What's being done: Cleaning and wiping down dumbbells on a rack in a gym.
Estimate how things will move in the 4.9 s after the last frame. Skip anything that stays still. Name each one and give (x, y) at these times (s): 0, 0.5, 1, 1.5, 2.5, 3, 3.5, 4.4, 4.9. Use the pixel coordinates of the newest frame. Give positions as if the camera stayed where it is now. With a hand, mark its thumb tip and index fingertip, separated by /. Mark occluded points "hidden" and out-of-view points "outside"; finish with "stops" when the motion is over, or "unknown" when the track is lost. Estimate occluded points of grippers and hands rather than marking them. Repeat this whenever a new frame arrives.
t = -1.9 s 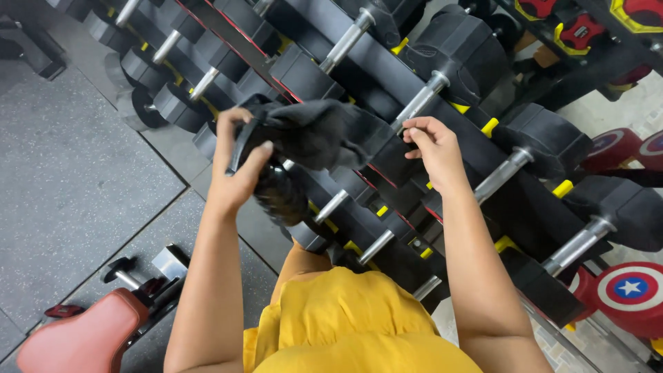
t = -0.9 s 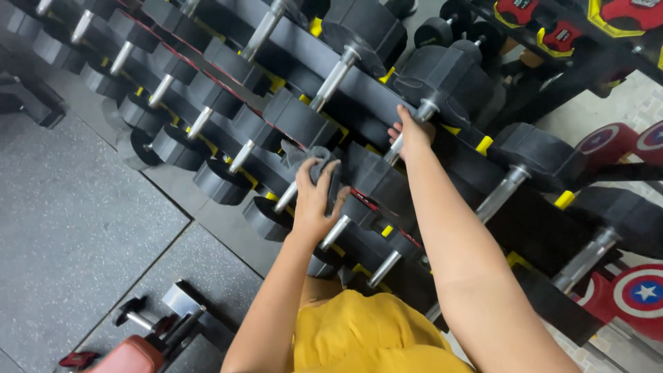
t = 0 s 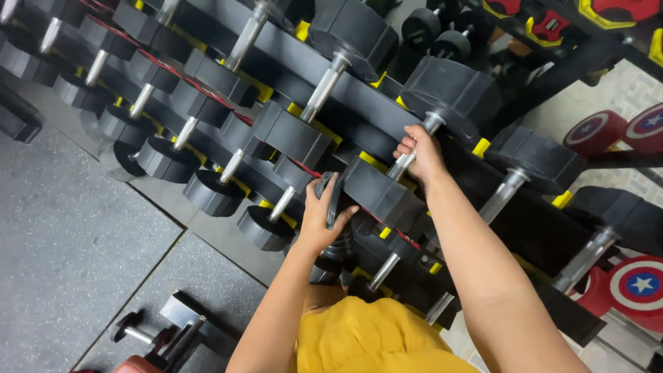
dark spray bottle: (335, 223) (333, 221) (333, 218) (339, 216) (375, 252) (393, 278) (365, 267) (346, 251) (362, 237)
grey cleaning cloth: (327, 189) (329, 187) (330, 189) (327, 189) (390, 201) (443, 225) (408, 162) (400, 139) (398, 158)
large black dumbbell with chrome handle: (414, 147) (413, 149) (414, 149) (414, 148) (433, 141) stops
left hand: (356, 210)/(336, 174) (358, 213)/(339, 178) (358, 215)/(340, 175) (355, 215)/(345, 176) (384, 245)/(405, 204) (404, 267)/(426, 234) (372, 254)/(382, 228) (361, 245)/(367, 213) (371, 229)/(369, 187)
right hand: (406, 127)/(414, 135) (407, 128)/(415, 137) (407, 128)/(415, 137) (406, 128)/(414, 136) (391, 215)/(379, 175) (453, 200)/(456, 186) (396, 191)/(400, 170) (359, 149)/(371, 140) (399, 187)/(393, 172)

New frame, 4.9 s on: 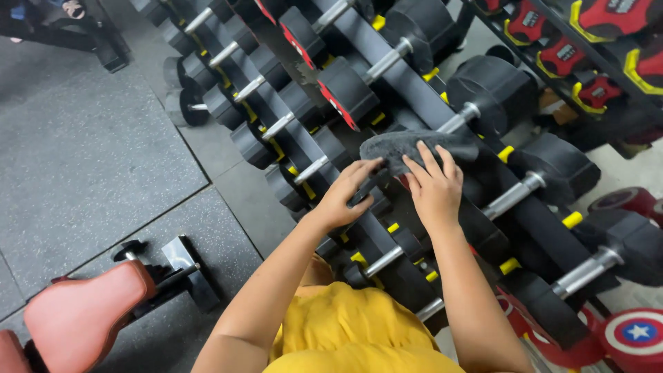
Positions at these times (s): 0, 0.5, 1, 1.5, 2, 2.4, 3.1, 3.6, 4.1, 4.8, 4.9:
dark spray bottle: (359, 202) (388, 209) (405, 214) (407, 216) (407, 221) stops
grey cleaning cloth: (414, 148) (459, 138) (492, 90) (502, 78) (479, 96) (485, 94) (496, 67) (486, 93) (499, 88) (487, 75) (480, 79)
left hand: (370, 199)/(381, 159) (393, 215)/(409, 160) (405, 222)/(427, 161) (407, 224)/(426, 159) (406, 229)/(423, 163) (406, 229)/(421, 163) (409, 225)/(425, 160) stops
right hand: (407, 175)/(405, 159) (492, 131)/(495, 116) (458, 93)/(467, 75) (442, 82)/(458, 78) (470, 118)/(472, 99) (463, 95)/(473, 82) (441, 88)/(450, 84) (471, 120)/(470, 99) (456, 97)/(466, 69) (438, 102)/(443, 90) (434, 116)/(438, 109)

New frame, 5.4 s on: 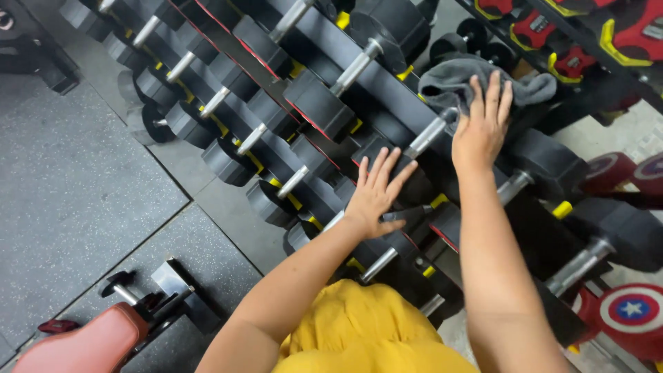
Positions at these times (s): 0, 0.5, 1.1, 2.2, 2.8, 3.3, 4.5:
dark spray bottle: (402, 222) (402, 226) (403, 226) (404, 221) (376, 231) (314, 243) (236, 258)
grey cleaning cloth: (477, 86) (417, 138) (441, 116) (446, 114) (438, 166) (334, 206) (305, 240)
left hand: (403, 226)/(413, 162) (401, 230)/(411, 168) (403, 233)/(416, 168) (407, 224)/(417, 162) (382, 234)/(394, 178) (322, 233)/(313, 209) (260, 242)/(257, 220)
right hand: (459, 118)/(468, 83) (427, 156)/(437, 137) (437, 127)/(446, 115) (439, 120)/(447, 113) (439, 160)/(439, 158) (354, 198)/(343, 196) (310, 221)/(300, 221)

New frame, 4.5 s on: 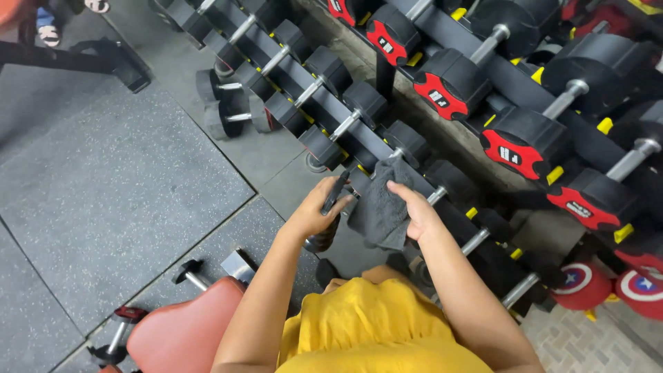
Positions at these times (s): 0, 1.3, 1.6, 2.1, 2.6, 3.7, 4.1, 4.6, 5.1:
dark spray bottle: (327, 216) (358, 204) (379, 192) (390, 185) (388, 182) (369, 178) (378, 178) (389, 168) (396, 157)
grey cleaning cloth: (385, 204) (406, 199) (407, 185) (419, 170) (448, 208) (439, 138) (450, 134) (445, 152) (433, 160)
left hand: (350, 201)/(346, 181) (377, 200)/(389, 172) (402, 190)/(405, 161) (409, 179)/(416, 156) (403, 180)/(406, 160) (379, 178)/(383, 152) (391, 181)/(401, 138) (401, 172)/(405, 115) (398, 165)/(405, 111)
right hand: (392, 185)/(380, 187) (414, 184)/(407, 181) (423, 170)/(405, 172) (423, 169)/(417, 158) (469, 202)/(468, 190) (413, 117)/(429, 107) (429, 139)/(442, 111) (458, 135)/(475, 120) (433, 177)/(437, 145)

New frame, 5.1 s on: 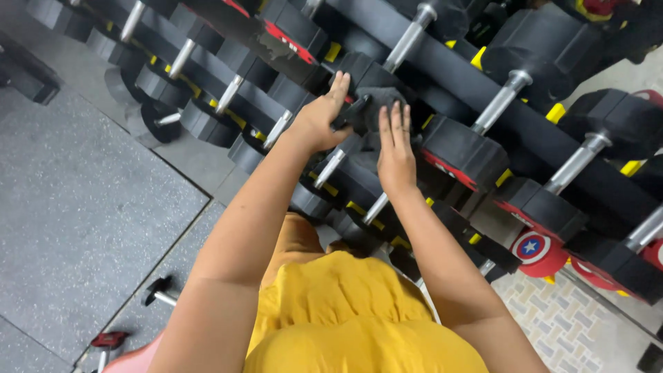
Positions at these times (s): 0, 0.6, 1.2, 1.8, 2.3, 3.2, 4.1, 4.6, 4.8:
dark spray bottle: (344, 124) (345, 127) (338, 131) (329, 120) (317, 125) (297, 123) (302, 131) (291, 129) (295, 128)
grey cleaning cloth: (381, 122) (394, 121) (382, 124) (386, 103) (396, 96) (384, 77) (385, 87) (360, 86) (369, 88)
left hand: (347, 133)/(344, 72) (346, 137)/(353, 78) (342, 140)/(348, 84) (340, 126)/(353, 75) (336, 120)/(337, 59) (305, 133)/(308, 89) (310, 138)/(324, 95) (298, 137)/(310, 95) (302, 136)/(317, 95)
right hand: (385, 140)/(382, 106) (390, 142)/(411, 114) (370, 137)/(385, 107) (374, 120)/(373, 82) (362, 81)/(358, 58) (336, 90)/(357, 55) (334, 81)/(357, 63) (341, 56)/(342, 4) (349, 64)/(344, 19)

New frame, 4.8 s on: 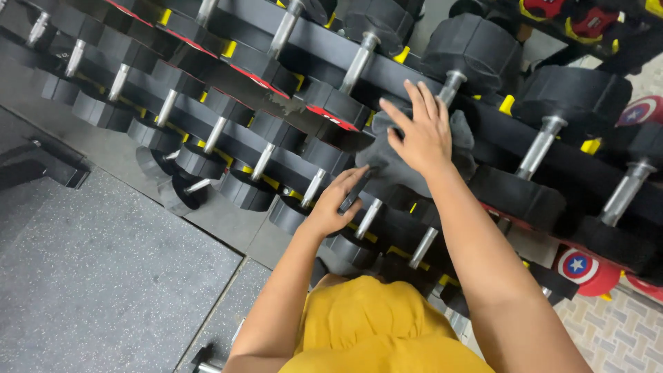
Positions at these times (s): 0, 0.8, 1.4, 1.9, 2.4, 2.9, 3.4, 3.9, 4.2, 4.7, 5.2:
dark spray bottle: (350, 199) (388, 202) (378, 205) (388, 192) (382, 198) (401, 214) (409, 220) (387, 203) (380, 193) (406, 184) (425, 145)
grey cleaning cloth: (414, 153) (409, 161) (411, 164) (411, 159) (421, 156) (416, 152) (420, 158) (420, 168) (450, 198) (488, 165) (481, 164)
left hand: (357, 205)/(368, 167) (396, 208)/(396, 161) (391, 207)/(384, 153) (396, 195)/(402, 138) (389, 206)/(403, 149) (412, 222)/(435, 169) (414, 229)/(442, 183) (396, 204)/(416, 170) (389, 191)/(405, 162) (436, 162)/(432, 147) (464, 101)/(445, 99)
right hand: (391, 133)/(386, 98) (441, 153)/(456, 143) (394, 154)/(411, 121) (423, 118)/(419, 115) (448, 160)/(466, 140) (442, 140)/(466, 134) (441, 170)/(443, 168) (455, 171)/(442, 177) (503, 182)/(482, 194) (515, 157)/(514, 139) (516, 148)/(518, 132)

